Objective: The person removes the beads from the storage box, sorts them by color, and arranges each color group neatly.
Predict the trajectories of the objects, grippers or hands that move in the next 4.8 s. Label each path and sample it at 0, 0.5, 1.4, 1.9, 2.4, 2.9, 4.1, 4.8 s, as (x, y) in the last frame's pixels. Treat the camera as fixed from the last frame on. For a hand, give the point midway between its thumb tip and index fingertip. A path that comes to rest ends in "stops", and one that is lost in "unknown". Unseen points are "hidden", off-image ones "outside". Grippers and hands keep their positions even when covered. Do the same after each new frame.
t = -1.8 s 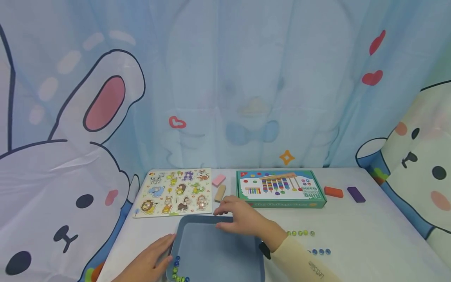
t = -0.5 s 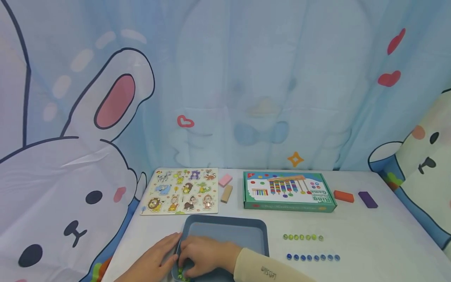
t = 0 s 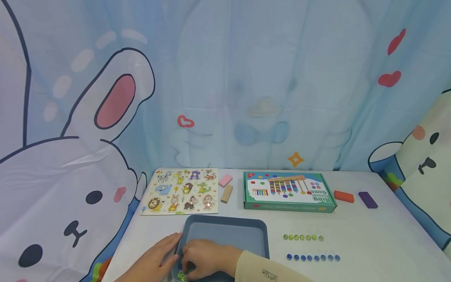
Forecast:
green glass bead: (185, 272) (184, 262) (262, 209) (303, 214) (324, 231) (326, 238) hidden (329, 239)
right hand: (193, 277) (193, 263) (268, 209) (307, 216) (330, 233) (331, 241) (261, 221) (206, 240)

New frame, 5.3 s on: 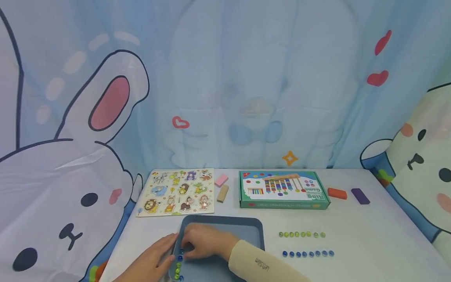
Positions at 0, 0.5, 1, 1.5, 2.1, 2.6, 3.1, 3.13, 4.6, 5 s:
blue glass bead: (182, 251) (180, 258) (188, 234) (222, 216) (290, 219) (331, 237) (339, 253) (339, 253) hidden (339, 254)
right hand: (190, 254) (188, 262) (194, 238) (228, 219) (294, 221) (334, 239) (342, 255) (342, 255) (283, 213) (240, 217)

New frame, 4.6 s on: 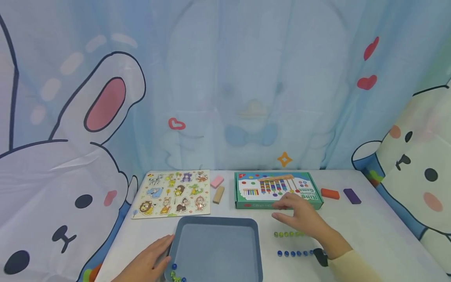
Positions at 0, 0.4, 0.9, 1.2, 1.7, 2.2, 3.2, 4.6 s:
blue glass bead: (174, 266) (174, 266) (174, 266) (174, 266) (174, 269) (176, 264) (236, 211) (338, 243)
right hand: (278, 213) (236, 217) (199, 240) (190, 256) (183, 272) (183, 266) (241, 215) (342, 245)

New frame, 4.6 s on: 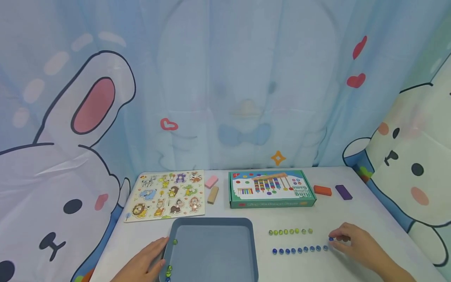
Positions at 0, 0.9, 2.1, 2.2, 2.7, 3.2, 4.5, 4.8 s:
green glass bead: (170, 268) (170, 268) (170, 268) (170, 268) (170, 268) (170, 269) (199, 228) (220, 216)
right hand: (335, 241) (335, 245) (243, 214) (231, 217) (190, 245) (179, 270) (204, 229) (226, 219)

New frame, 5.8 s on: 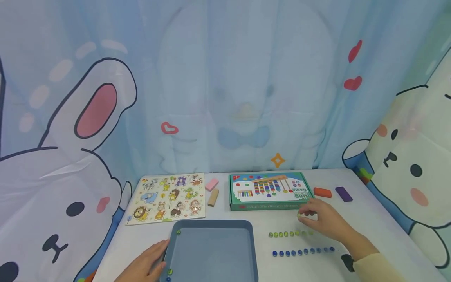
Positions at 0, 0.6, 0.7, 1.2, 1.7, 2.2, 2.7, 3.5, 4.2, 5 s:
green glass bead: (299, 215) (316, 231) stops
green glass bead: (170, 272) (170, 272) (170, 272) (170, 272) (170, 272) (170, 272) (170, 272) (170, 272) (169, 276) (178, 255)
right hand: (304, 218) (322, 233) (322, 234) (322, 233) (321, 219) (284, 210) (233, 219) (187, 256) (178, 276) (182, 258)

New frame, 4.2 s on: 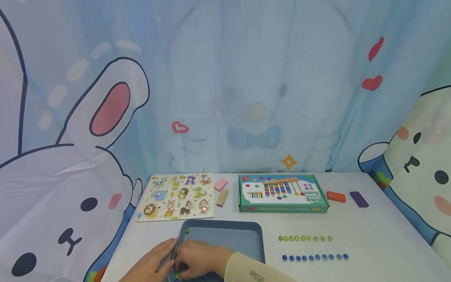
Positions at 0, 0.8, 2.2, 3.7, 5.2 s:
green glass bead: (177, 275) (186, 254) (295, 211) (336, 238) (338, 239)
right hand: (185, 275) (190, 257) (298, 214) (340, 240) (247, 220)

